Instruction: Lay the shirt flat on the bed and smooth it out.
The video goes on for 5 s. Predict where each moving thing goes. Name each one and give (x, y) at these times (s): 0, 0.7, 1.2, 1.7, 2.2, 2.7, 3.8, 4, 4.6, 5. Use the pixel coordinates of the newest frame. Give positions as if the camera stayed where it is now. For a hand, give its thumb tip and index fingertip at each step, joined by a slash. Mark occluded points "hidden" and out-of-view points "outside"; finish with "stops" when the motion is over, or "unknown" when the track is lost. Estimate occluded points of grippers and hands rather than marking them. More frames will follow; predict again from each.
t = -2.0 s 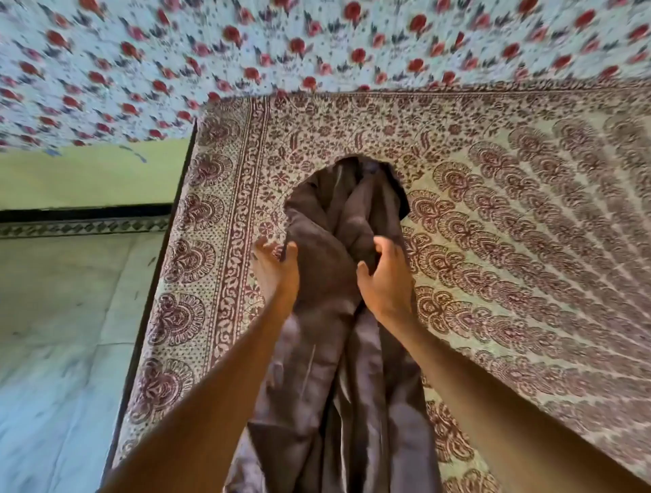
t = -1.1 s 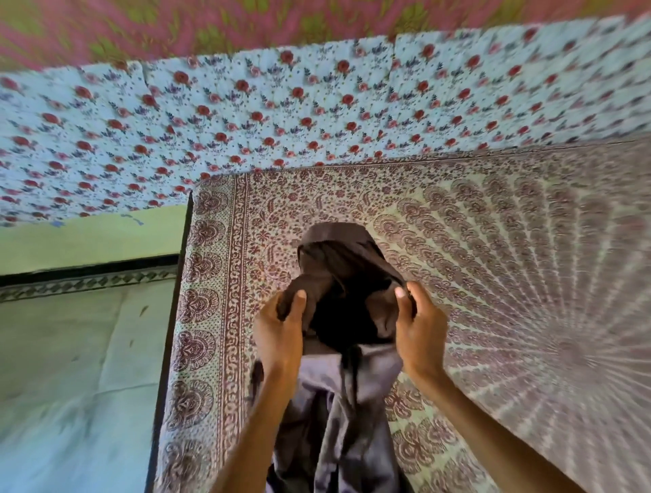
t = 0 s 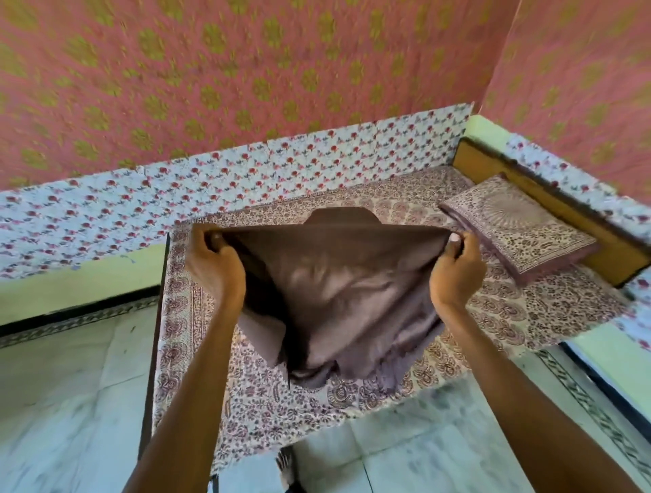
dark brown long-sleeved shirt: (344, 310) (342, 298) (330, 300) (329, 296) (327, 287) (328, 287) (339, 291) (339, 289) (339, 282) (333, 283)
left hand: (211, 242)/(217, 228) (239, 241)/(245, 232) (273, 255)/(282, 250) (281, 252)/(283, 250) (313, 238)/(310, 240) (310, 237)/(306, 237) (347, 254)/(338, 240) (346, 252)/(338, 239) (291, 241)/(283, 243) (286, 249)/(281, 253)
right hand: (461, 238)/(454, 240) (411, 228)/(410, 216) (371, 245)/(372, 244) (360, 245)/(360, 244) (337, 233)/(338, 237) (340, 235)/(342, 234) (376, 237)/(384, 238) (377, 239)/(381, 234) (317, 240)/(315, 236) (303, 243)/(307, 239)

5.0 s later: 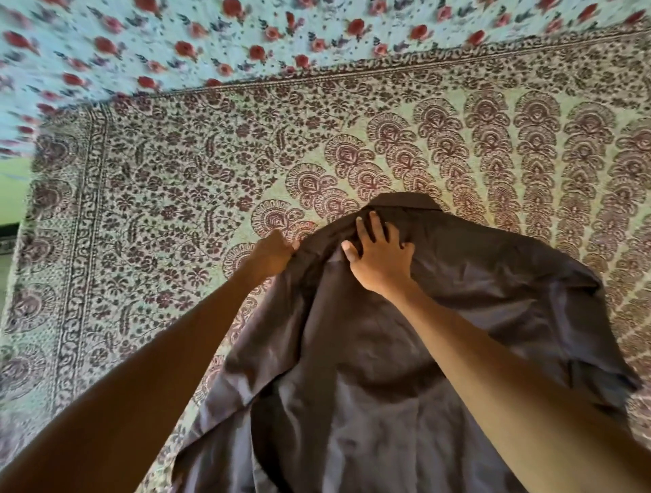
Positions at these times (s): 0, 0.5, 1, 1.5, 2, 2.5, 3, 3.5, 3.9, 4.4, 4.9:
dark brown long-sleeved shirt: (412, 391) (412, 389) (412, 391) (413, 394) (418, 394) (416, 390) (414, 392) (409, 391) (412, 395) (413, 417) (430, 433)
left hand: (298, 245)/(284, 254) (285, 218)/(277, 228) (275, 232)/(264, 216) (381, 226)/(349, 223) (382, 240)/(364, 233) (385, 238)/(363, 233) (305, 221)/(281, 221) (293, 293)/(306, 268) (357, 351)/(374, 323) (449, 491)/(484, 454) outside
right hand: (347, 242)/(359, 219) (346, 238)/(362, 216) (339, 240)/(358, 217) (408, 255)/(432, 231) (414, 249)/(432, 229) (411, 255)/(427, 231) (355, 249)/(366, 221) (350, 262)/(363, 233) (456, 359)/(473, 330) outside outside

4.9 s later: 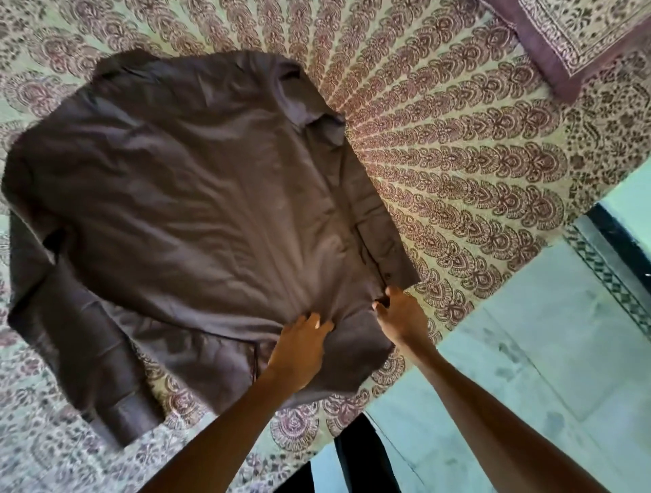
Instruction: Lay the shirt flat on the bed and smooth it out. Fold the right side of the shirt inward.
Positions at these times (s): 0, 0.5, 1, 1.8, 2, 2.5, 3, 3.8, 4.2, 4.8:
dark brown long-sleeved shirt: (214, 219) (219, 220) (230, 222) (222, 241) (204, 258) (201, 263) (180, 267) (180, 289) (180, 287) (195, 284)
left hand: (319, 343)/(332, 322) (336, 321)/(338, 298) (342, 321)/(344, 274) (168, 381)/(172, 364) (123, 408)/(144, 386) outside (131, 408)/(131, 415) (149, 485)/outside (182, 458)/(178, 427) (228, 436)/(215, 395)
right hand: (372, 300)/(383, 298) (398, 275)/(425, 280) (459, 239)/(471, 241) (202, 389)/(216, 344) (184, 409)/(186, 396) (159, 460)/(123, 421) (169, 461)/(166, 442) (269, 455)/(261, 443) (285, 442)/(294, 435) (280, 381)/(286, 367)

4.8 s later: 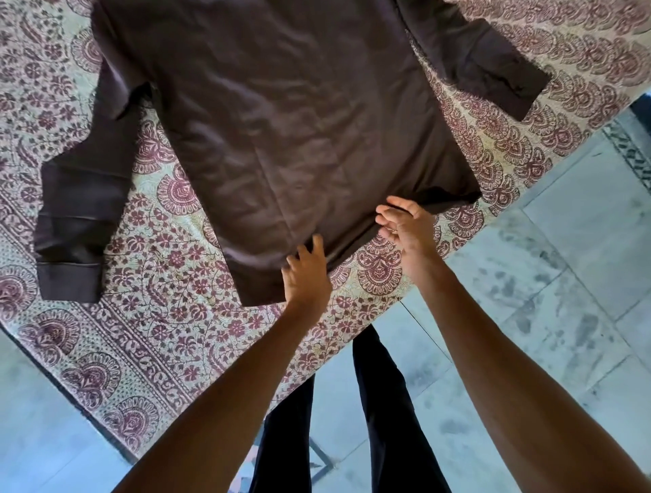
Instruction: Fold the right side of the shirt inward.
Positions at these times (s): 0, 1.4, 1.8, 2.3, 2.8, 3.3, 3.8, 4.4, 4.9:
dark brown long-sleeved shirt: (295, 122) (304, 115) (306, 116) (304, 118) (310, 111) (312, 102) (304, 87) (313, 60) (313, 58)
left hand: (324, 275)/(312, 237) (363, 267)/(375, 254) (390, 280)/(380, 252) (376, 273)/(379, 264) (395, 242)/(394, 221) (413, 245)/(427, 234) (399, 169)/(402, 170) outside outside
right hand: (380, 212)/(384, 201) (415, 225)/(421, 244) (432, 228)/(438, 241) (423, 218)/(431, 231) (471, 186)/(481, 199) (481, 190)/(499, 183) (472, 102)/(467, 100) outside outside

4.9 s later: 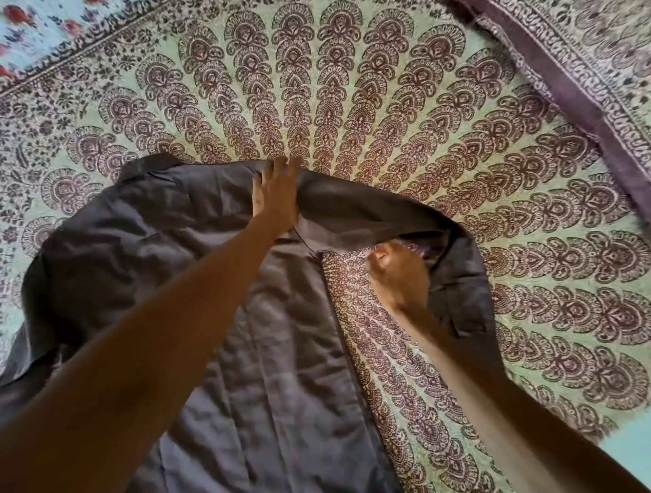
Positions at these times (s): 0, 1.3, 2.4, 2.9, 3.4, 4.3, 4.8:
dark brown long-sleeved shirt: (219, 346) (173, 347) (153, 390) (158, 387) (152, 390) (157, 408) (158, 407)
left hand: (285, 205)/(293, 156) (160, 226)/(156, 200) (257, 435)/(250, 455) (227, 436)/(221, 434) (250, 486)/(249, 470) outside outside
right hand: (375, 246)/(375, 250) (191, 335)/(204, 305) outside outside outside outside outside

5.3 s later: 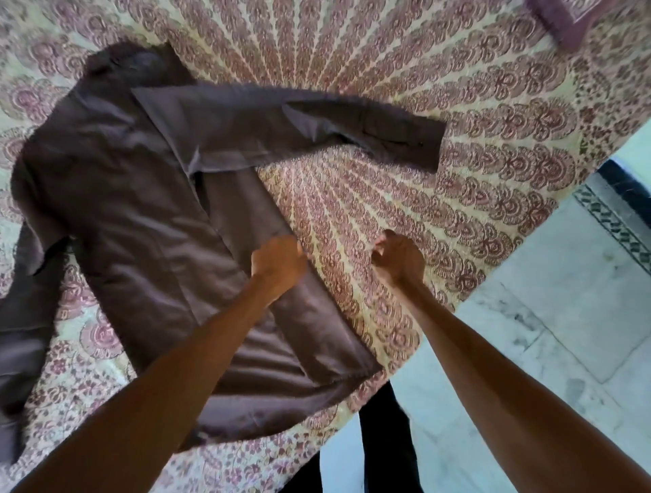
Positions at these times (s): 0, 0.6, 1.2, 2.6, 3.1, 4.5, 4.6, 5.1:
dark brown long-sleeved shirt: (193, 239) (196, 233) (185, 249) (175, 240) (175, 228) (172, 227) (171, 226) (175, 230)
left hand: (305, 251)/(296, 251) (223, 158)/(219, 139) (127, 176)/(139, 161) (211, 252)/(182, 233) (172, 219)/(155, 207) (173, 154)/(158, 144) (184, 169)/(166, 149) (240, 246)/(232, 218)
right hand: (381, 251)/(377, 245) (388, 153)/(394, 129) (261, 319)/(252, 293) (323, 322)/(332, 309) (253, 220)/(268, 212) (181, 68)/(198, 72) (191, 87)/(205, 90) (264, 227)/(275, 229)

